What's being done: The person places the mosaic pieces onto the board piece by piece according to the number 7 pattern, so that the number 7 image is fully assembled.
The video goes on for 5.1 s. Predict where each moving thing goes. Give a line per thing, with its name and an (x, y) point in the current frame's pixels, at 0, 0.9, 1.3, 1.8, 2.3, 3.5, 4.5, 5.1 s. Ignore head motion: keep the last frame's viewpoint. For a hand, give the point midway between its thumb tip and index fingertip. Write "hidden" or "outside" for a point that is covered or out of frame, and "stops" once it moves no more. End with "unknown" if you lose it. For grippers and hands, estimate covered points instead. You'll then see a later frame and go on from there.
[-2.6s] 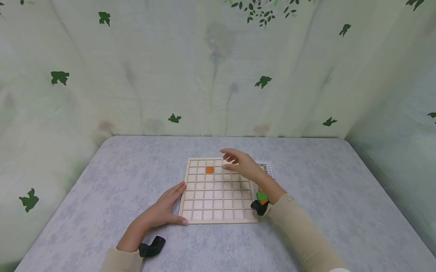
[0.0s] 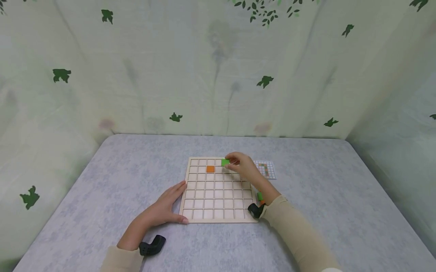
green square tile: (225, 162) (219, 169) stops
orange square tile: (263, 188) (263, 188) (263, 188) (263, 188) (263, 188) (227, 169) stops
right hand: (219, 163) (212, 169) (221, 161) (255, 177) (257, 187) (221, 167) (240, 167) (256, 192)

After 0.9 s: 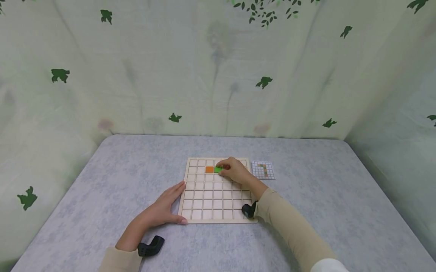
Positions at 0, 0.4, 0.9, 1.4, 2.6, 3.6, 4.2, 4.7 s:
orange square tile: (262, 189) (262, 189) (262, 189) (262, 188) (226, 169) stops
right hand: (211, 169) (220, 162) (254, 177) (256, 188) (220, 168) (239, 168) (255, 193) (252, 192)

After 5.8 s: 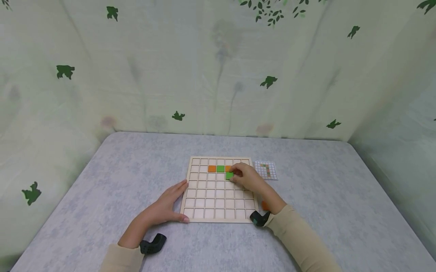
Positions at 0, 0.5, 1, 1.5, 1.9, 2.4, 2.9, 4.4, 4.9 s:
orange square tile: (265, 206) (265, 206) (265, 206) (265, 206) (265, 204) (247, 186) (231, 185) stops
right hand: (223, 175) (224, 173) (248, 179) (260, 204) (258, 204) (240, 186) (224, 183) (270, 207) (272, 212)

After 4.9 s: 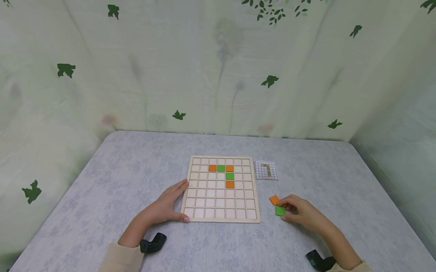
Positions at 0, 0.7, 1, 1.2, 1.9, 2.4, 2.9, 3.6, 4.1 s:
green square tile: (280, 211) (253, 192) (237, 189) (232, 193) stops
orange square tile: (275, 200) (275, 200) (275, 200) (275, 200) (275, 200) (275, 200) (275, 202) (245, 193) hidden
right hand: (272, 212) (246, 193) (230, 190) (225, 192) (231, 189) (262, 194) (268, 202) (238, 193) unknown

